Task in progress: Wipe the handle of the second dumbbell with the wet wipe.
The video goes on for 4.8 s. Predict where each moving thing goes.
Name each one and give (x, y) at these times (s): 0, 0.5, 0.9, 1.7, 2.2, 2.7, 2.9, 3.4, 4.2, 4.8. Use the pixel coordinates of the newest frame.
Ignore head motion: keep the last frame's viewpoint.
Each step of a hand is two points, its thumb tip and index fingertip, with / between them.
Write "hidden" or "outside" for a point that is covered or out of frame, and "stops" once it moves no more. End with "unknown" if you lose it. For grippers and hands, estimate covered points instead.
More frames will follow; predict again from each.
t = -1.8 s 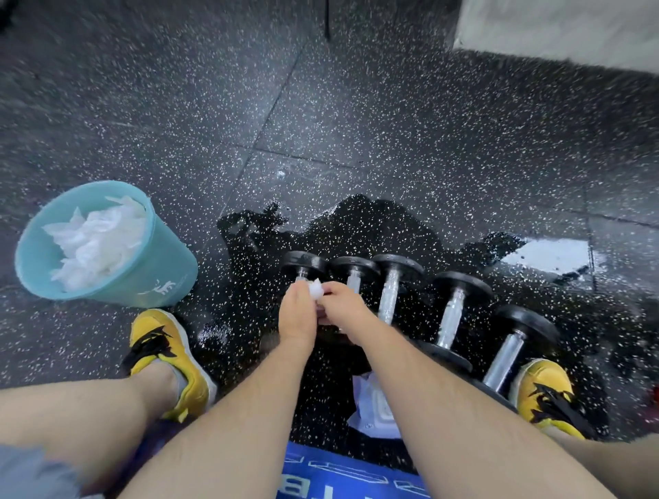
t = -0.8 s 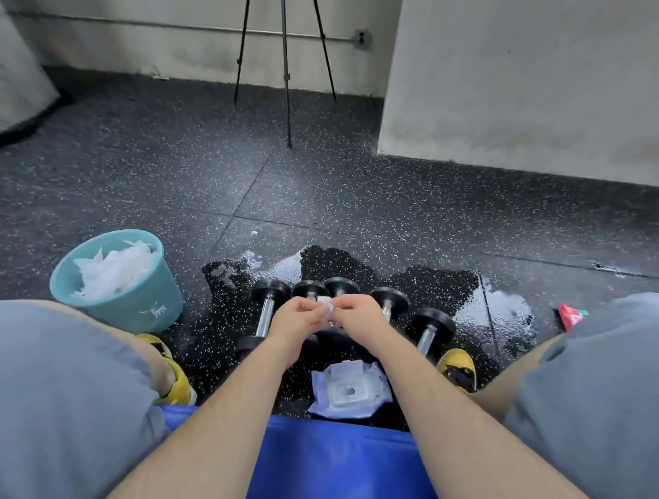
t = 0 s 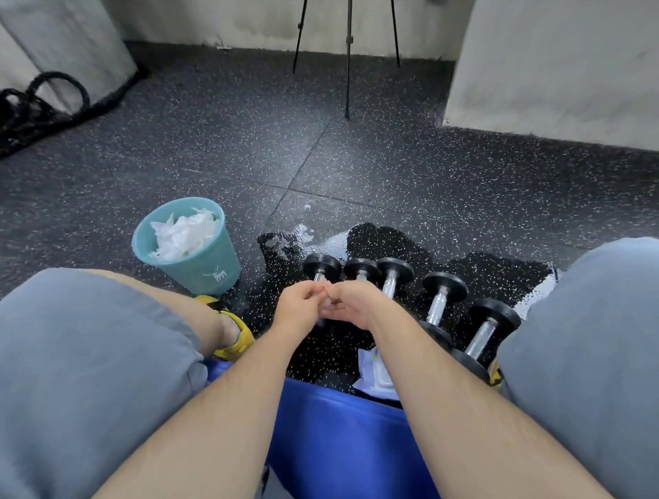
white wet wipe: (322, 294) (312, 300) (321, 296) (341, 288) (345, 298) (358, 299) (360, 292) (360, 296) (367, 308) (364, 301)
left hand: (320, 293)/(329, 293) (306, 283)/(327, 293) (306, 282)/(320, 290) (335, 287)/(338, 289) (354, 278)/(349, 279) (351, 284)/(360, 290) (347, 288)/(349, 291) (344, 297)/(348, 293) (357, 304)/(352, 294) (357, 300)/(356, 292)
right hand: (323, 294)/(317, 297) (310, 304)/(294, 298) (306, 294)/(293, 298) (346, 280)/(348, 293) (349, 294)/(341, 290) (354, 280)/(362, 285) (367, 298)/(369, 272) (377, 299)/(370, 297) (386, 311)/(376, 296) (369, 302)/(369, 296)

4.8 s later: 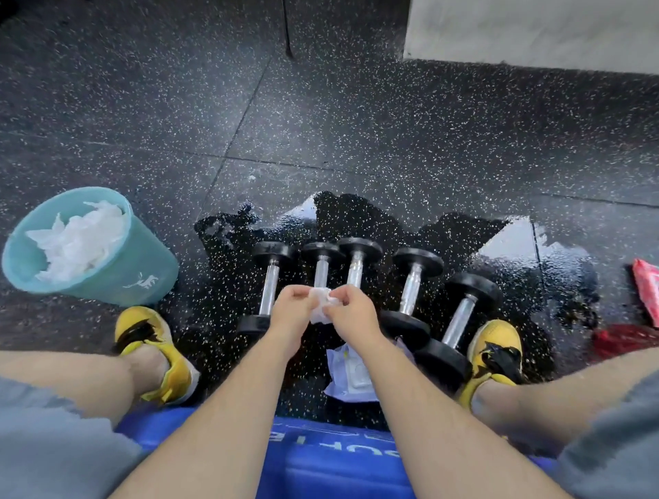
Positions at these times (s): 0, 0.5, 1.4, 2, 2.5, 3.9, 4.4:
white wet wipe: (323, 305) (319, 262) (318, 258) (320, 259) (325, 255) (319, 267) (316, 267)
left hand: (316, 304)/(313, 294) (315, 269)/(320, 265) (316, 264)/(320, 269) (318, 262)/(323, 266) (325, 262)/(335, 259) (296, 287)/(303, 280) (296, 287)/(306, 282)
right hand: (330, 307)/(329, 298) (330, 269)/(323, 271) (330, 267)/(322, 268) (330, 264)/(322, 261) (329, 264)/(324, 257) (334, 268)/(323, 267) (314, 272)/(319, 275)

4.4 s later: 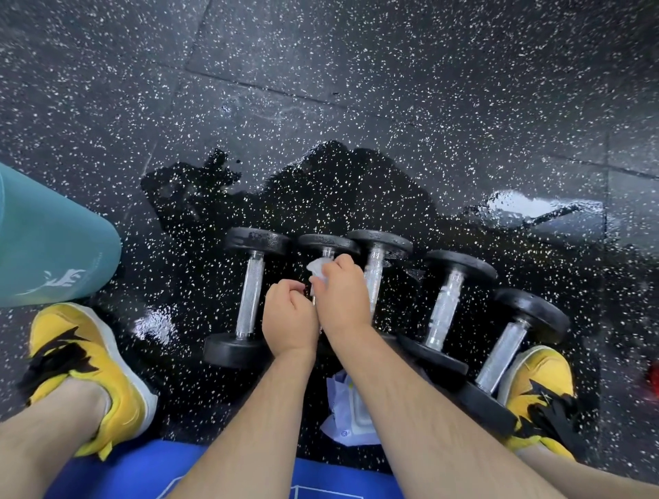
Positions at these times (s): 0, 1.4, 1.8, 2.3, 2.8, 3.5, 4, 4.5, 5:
white wet wipe: (318, 268) (322, 269) (330, 280) (310, 276) (308, 296) (321, 297) (308, 285) (307, 297) (305, 307)
left hand: (289, 297)/(303, 289) (286, 300)/(301, 297) (286, 300)/(301, 299) (285, 302)/(300, 300) (283, 303)/(297, 303) stops
right hand: (315, 275)/(321, 278) (330, 279)/(321, 287) (339, 285)/(332, 286) (323, 285)/(317, 288) (320, 301)/(308, 301) (335, 306)/(327, 313) (322, 289)/(308, 295) (326, 300)/(319, 310) (317, 302)/(302, 308)

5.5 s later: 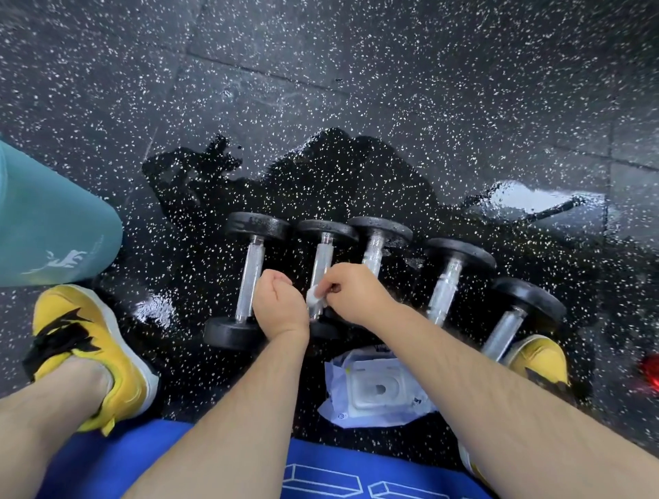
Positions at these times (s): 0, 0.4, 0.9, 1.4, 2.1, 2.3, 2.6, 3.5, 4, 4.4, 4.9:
white wet wipe: (313, 296) (308, 281) (307, 295) (306, 310) (290, 288) (295, 284) (302, 265) (303, 284) (314, 264) (322, 243) (308, 217)
small black dumbbell with chrome handle: (320, 275) (320, 275) (320, 275) (319, 273) (293, 253) (301, 250) (302, 252) (313, 251) stops
left hand: (281, 290)/(292, 286) (279, 290)/(292, 286) (281, 289)/(291, 286) (310, 263)/(316, 282) (298, 245)/(296, 263) (302, 240)/(302, 260) (281, 241)/(301, 257) (278, 251)/(304, 251) (311, 251)/(318, 254) (315, 251)/(324, 250) (317, 257)/(313, 249)
right hand: (336, 292)/(319, 297) (326, 281)/(314, 281) (323, 311)/(308, 314) (306, 312)/(316, 308) (304, 287)/(293, 288) (307, 278)/(300, 282) (315, 264)/(309, 266) (320, 285)/(312, 289) (331, 255)/(332, 269) (339, 238)/(323, 234) (319, 226)/(312, 227)

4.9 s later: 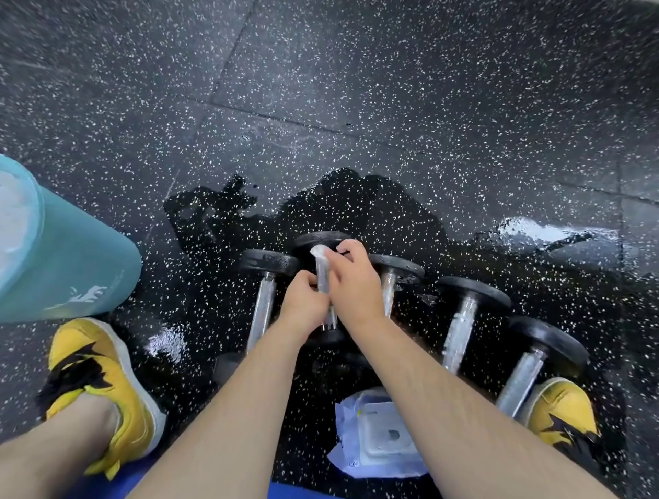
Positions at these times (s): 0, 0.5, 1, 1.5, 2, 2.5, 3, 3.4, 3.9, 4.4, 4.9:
white wet wipe: (320, 254) (308, 261) (320, 262) (324, 257) (327, 258) (324, 287) (324, 255) (324, 279) (327, 304) (326, 286) (329, 317)
left hand: (328, 293)/(325, 285) (321, 297)/(328, 293) (309, 288)/(314, 274) (314, 264)/(323, 254) (321, 270)/(333, 261) (314, 288)/(325, 286) (319, 262)/(332, 264) (318, 284)/(330, 279) (320, 305)/(335, 307) (320, 290)/(326, 297) (319, 320)/(321, 344)
right hand: (330, 264)/(324, 264) (315, 273)/(303, 260) (316, 283)/(313, 267) (319, 260)/(314, 267) (316, 267)/(311, 270) (334, 290)/(315, 290) (336, 265)/(319, 260) (340, 283)/(318, 279) (339, 306)/(313, 302) (342, 289)/(317, 285) (346, 316)/(325, 318)

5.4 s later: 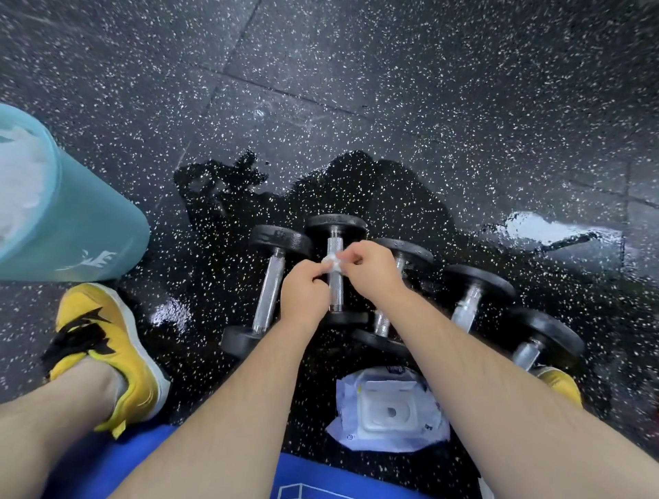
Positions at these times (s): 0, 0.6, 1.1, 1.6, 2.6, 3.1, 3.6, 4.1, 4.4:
white wet wipe: (333, 263) (326, 305) (335, 305) (343, 305) (342, 292) (347, 287) (352, 268) (354, 257) (353, 241)
left hand: (313, 284)/(331, 264) (309, 308)/(328, 306) (326, 304)/(319, 319) (335, 302)/(318, 310) (331, 288)/(327, 297) (338, 283)/(339, 294) (340, 262)/(344, 271) (341, 259)/(348, 271) (338, 242)/(344, 254)
right hand: (344, 263)/(338, 262) (331, 302)/(320, 307) (359, 300)/(350, 308) (348, 275)/(350, 276) (349, 279)/(363, 280) (361, 281)/(368, 285) (360, 286)/(364, 294) (361, 285)/(369, 291) (361, 287)/(363, 294)

